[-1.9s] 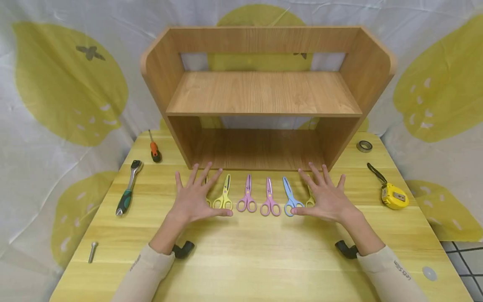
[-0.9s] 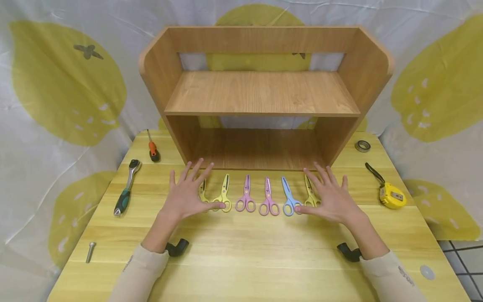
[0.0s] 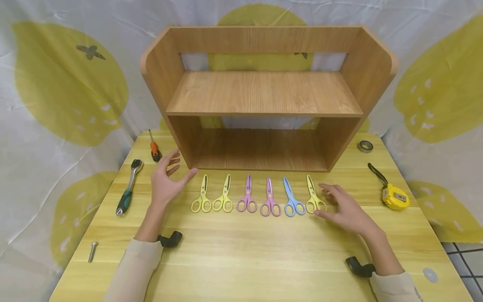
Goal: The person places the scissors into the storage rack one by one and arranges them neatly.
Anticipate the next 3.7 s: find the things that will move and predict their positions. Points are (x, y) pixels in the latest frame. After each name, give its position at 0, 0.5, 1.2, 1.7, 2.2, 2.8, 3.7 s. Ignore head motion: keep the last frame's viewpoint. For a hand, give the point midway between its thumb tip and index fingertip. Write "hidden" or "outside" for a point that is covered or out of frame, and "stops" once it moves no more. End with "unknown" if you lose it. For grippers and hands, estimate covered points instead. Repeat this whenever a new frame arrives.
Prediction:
yellow craft scissors: (314, 197) (314, 197) (316, 197) (319, 193) (312, 180) (275, 128) (210, 92)
left hand: (182, 161) (179, 154) (175, 150) stops
right hand: (312, 199) (314, 203) (316, 204) (320, 199) (314, 190) (276, 139) (208, 97)

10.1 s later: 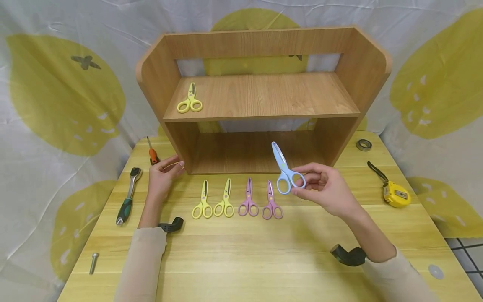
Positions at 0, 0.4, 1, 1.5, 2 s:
blue craft scissors: (287, 172) (271, 136) (237, 100) (223, 95) (216, 99)
right hand: (288, 182) (272, 145) (233, 107) (216, 99) (210, 102)

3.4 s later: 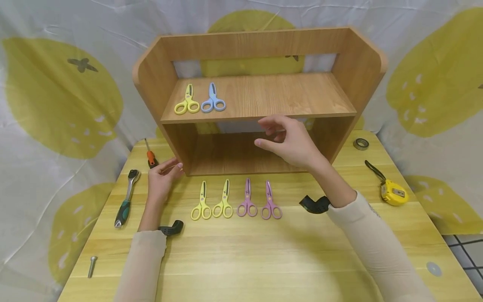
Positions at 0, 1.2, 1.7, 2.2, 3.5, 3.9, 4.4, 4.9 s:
pink craft scissors: (270, 202) (270, 202) (270, 202) (270, 202) (276, 199) (279, 192) (280, 166) (268, 111)
right hand: (252, 133) (279, 195) (274, 203) (272, 208) (277, 207) (280, 200) (283, 175) (269, 121)

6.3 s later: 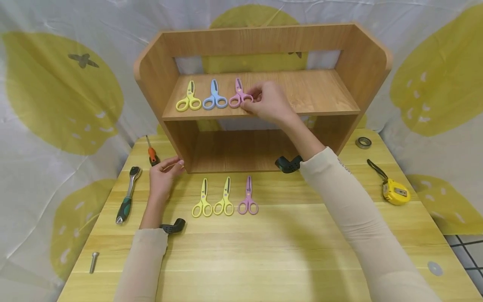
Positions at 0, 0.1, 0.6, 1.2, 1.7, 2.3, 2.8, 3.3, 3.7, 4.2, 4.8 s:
pink craft scissors: (248, 198) (248, 198) (248, 198) (248, 198) (248, 198) (248, 198) (248, 198) (248, 198) (249, 199) (252, 198) (257, 183)
right hand: (238, 100) (239, 101) (242, 98) (262, 144) (263, 182) (257, 200) (251, 204) (247, 208) (245, 209) (249, 204) (256, 191)

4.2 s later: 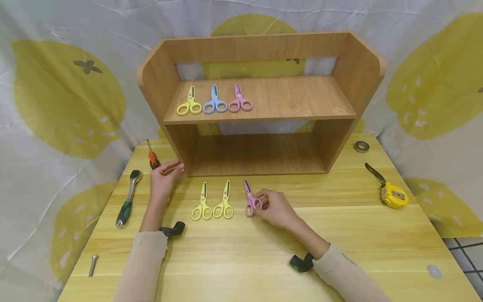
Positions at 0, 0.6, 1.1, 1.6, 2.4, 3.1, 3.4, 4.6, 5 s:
pink craft scissors: (251, 200) (256, 184) (274, 141) (274, 104) (268, 96) stops
right hand: (248, 207) (255, 193) (275, 150) (273, 110) (266, 97) (265, 103) (266, 100) (256, 161) (241, 185)

